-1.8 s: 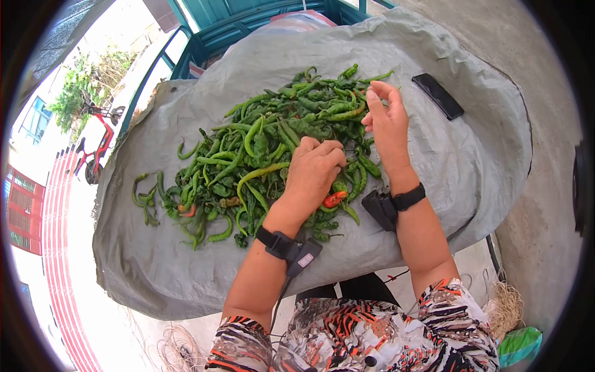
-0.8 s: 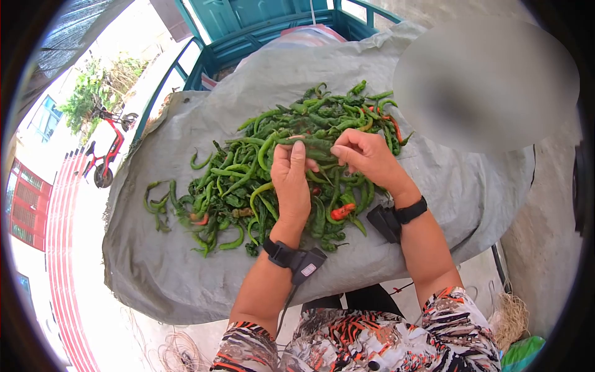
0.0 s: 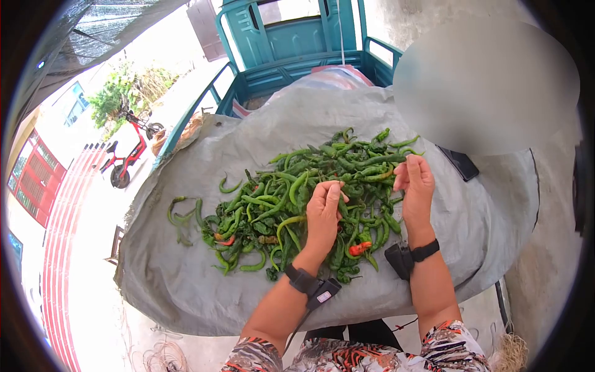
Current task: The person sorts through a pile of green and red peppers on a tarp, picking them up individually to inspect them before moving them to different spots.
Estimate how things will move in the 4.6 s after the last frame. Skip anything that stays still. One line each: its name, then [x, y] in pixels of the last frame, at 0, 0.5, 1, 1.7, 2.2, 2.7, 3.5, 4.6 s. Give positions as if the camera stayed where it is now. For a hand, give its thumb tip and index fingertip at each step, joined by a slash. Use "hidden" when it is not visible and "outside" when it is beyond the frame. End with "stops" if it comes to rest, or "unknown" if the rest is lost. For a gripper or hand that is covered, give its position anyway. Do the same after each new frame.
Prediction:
curved bright green pepper: [385, 232] [385, 232] [385, 232] [388, 231] [386, 217] [361, 182] [396, 174] hidden
slender green pepper: [371, 259] [371, 259] [371, 259] [371, 259] [371, 259] [371, 259] hidden [353, 186]
stubby light green pepper: [364, 235] [364, 235] [364, 235] hidden hidden hidden hidden [352, 208]
left hand: [336, 184]/[342, 185] [354, 193]/[353, 196] [361, 197]/[357, 186] [376, 248]/[381, 230] [377, 228]/[375, 220] [356, 201]/[358, 197] [384, 235]/[389, 222] [339, 193]/[341, 183]
right hand: [413, 156]/[404, 161] [363, 193]/[361, 191] [378, 172]/[377, 176] [410, 159]/[408, 154] [405, 163]/[402, 156] [370, 185]/[364, 169] [410, 159]/[412, 152] [374, 182]/[374, 163]

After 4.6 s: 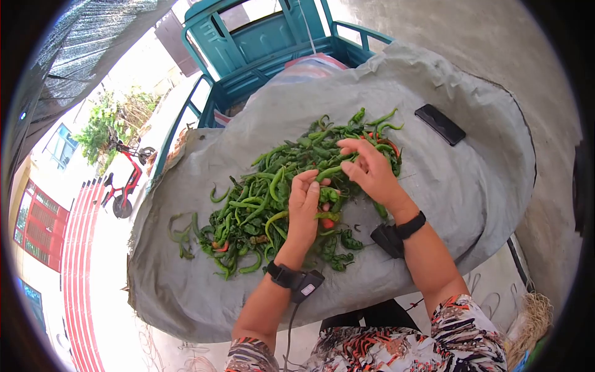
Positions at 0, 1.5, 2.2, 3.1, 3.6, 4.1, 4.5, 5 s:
wrinkled red pepper: [328, 221] [328, 221] [328, 221] [306, 186] [320, 172] [358, 143] [350, 184] [350, 184]
stubby light green pepper: [329, 195] [327, 184] [361, 146] hidden hidden hidden hidden hidden
long green pepper: hidden hidden hidden [327, 207] [327, 207] [350, 230] [353, 203] [312, 183]
left hand: [314, 182]/[316, 172] [316, 187]/[323, 181] [354, 232]/[359, 212] [308, 189]/[297, 177] [322, 191]/[314, 178] [339, 221]/[350, 215] [346, 212]/[346, 200] [312, 189]/[309, 179]
right hand: [345, 165]/[343, 146] [334, 190]/[328, 176] [369, 138]/[367, 134] [331, 196]/[337, 194] [340, 171]/[342, 184] [363, 142]/[355, 138] [353, 150]/[347, 160] [336, 176]/[342, 184]

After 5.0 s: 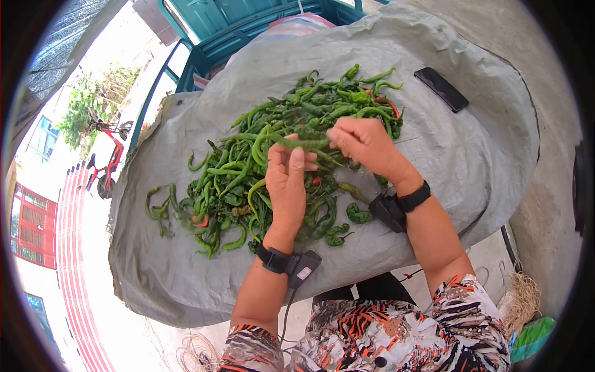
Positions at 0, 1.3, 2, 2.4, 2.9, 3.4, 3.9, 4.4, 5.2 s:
long green pepper: [303, 143] [330, 122] [345, 106] hidden hidden hidden hidden hidden hidden
slim light green pepper: hidden hidden [329, 156] [327, 147] [352, 97] hidden hidden hidden hidden
tapered green pepper: hidden hidden hidden hidden hidden [331, 152] [318, 148] [329, 137] [353, 100]
left hand: [302, 151]/[298, 139] [301, 169]/[306, 140] [316, 164]/[319, 138] [315, 161]/[310, 135] [309, 160]/[303, 139] [319, 162]/[317, 151] [314, 157]/[309, 145] [317, 160]/[310, 148] [342, 193]/[346, 178]
right hand: [331, 135]/[338, 145] [360, 103]/[349, 112] [371, 92]/[365, 84] [324, 150]/[325, 148] [387, 91]/[376, 102] [353, 114]/[351, 109] [329, 136]/[320, 135] [352, 108]/[342, 115] [386, 89]/[378, 82]

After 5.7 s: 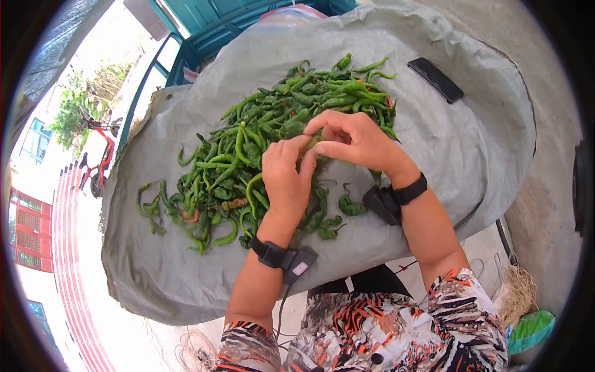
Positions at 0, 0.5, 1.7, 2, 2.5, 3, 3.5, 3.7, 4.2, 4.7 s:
long yellow-green pepper: [253, 181] [253, 181] [253, 181] [267, 171] [293, 154] [292, 151] [330, 105] [329, 111] stops
bumpy olive-green pepper: [314, 141] [347, 143] [368, 167] stops
stubby green pepper: hidden hidden hidden hidden hidden [299, 172] [299, 172] [300, 169] [302, 161] hidden
left hand: [314, 153]/[308, 138] [321, 156]/[324, 150] [301, 145]/[309, 133] [293, 151]/[301, 137] [262, 162]/[268, 151] [270, 178]/[263, 174] [294, 179]/[291, 169] [303, 174]/[301, 159] [295, 175]/[293, 161] [287, 173]/[295, 170]
right hand: [320, 148]/[314, 135] [362, 89]/[353, 83] [393, 154]/[396, 147] [398, 127]/[398, 120] [314, 151]/[307, 143] [320, 156]/[323, 152] [372, 125]/[375, 111] [341, 166]/[341, 151] [321, 160]/[331, 164] [317, 194]/[308, 164]

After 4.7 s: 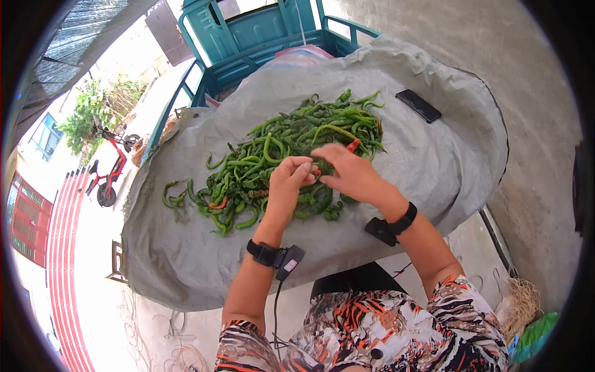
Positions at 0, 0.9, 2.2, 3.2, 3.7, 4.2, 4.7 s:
small wrinkled green pepper: [332, 212] [326, 197] hidden hidden hidden hidden hidden
thick dark green pepper: [323, 202] [323, 202] [323, 202] [323, 202] [321, 205] [323, 161] hidden
left hand: [305, 161]/[310, 161] [328, 190]/[326, 180] [295, 175]/[297, 167] [309, 175]/[308, 171] [292, 172]/[292, 165] [298, 172]/[297, 164] [292, 172]/[293, 166]
right hand: [325, 176]/[319, 155] [364, 195]/[358, 187] [331, 176]/[330, 165] [334, 156]/[334, 149] [332, 208]/[326, 192] [337, 164]/[338, 151] [328, 189]/[322, 173]

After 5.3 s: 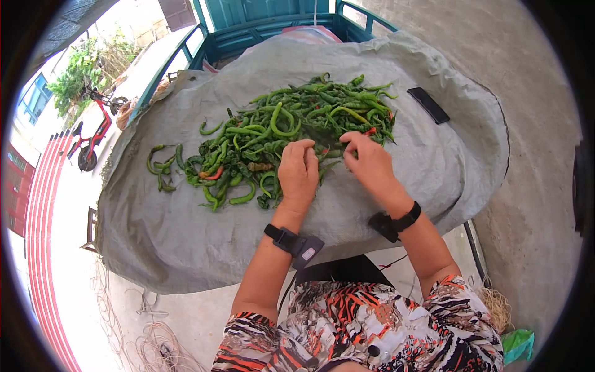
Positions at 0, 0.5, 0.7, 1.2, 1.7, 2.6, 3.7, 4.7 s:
thin green pepper: [325, 168] [325, 168] [326, 163] [329, 149] [345, 147] hidden hidden hidden
slim orange-red pepper: hidden hidden hidden hidden hidden [332, 179] [348, 124] hidden
left hand: [310, 151]/[310, 144] [309, 151]/[310, 143] [309, 150]/[309, 143] [315, 150]/[313, 147] [325, 168]/[323, 155] [303, 146]/[303, 136] [304, 147]/[305, 138] [309, 147]/[298, 134]
right hand: [348, 155]/[344, 142] [337, 158]/[335, 149] [327, 186]/[322, 173] [344, 156]/[346, 148] [344, 155]/[342, 143] [362, 132]/[362, 126] [354, 143]/[354, 131] [333, 147]/[329, 138]

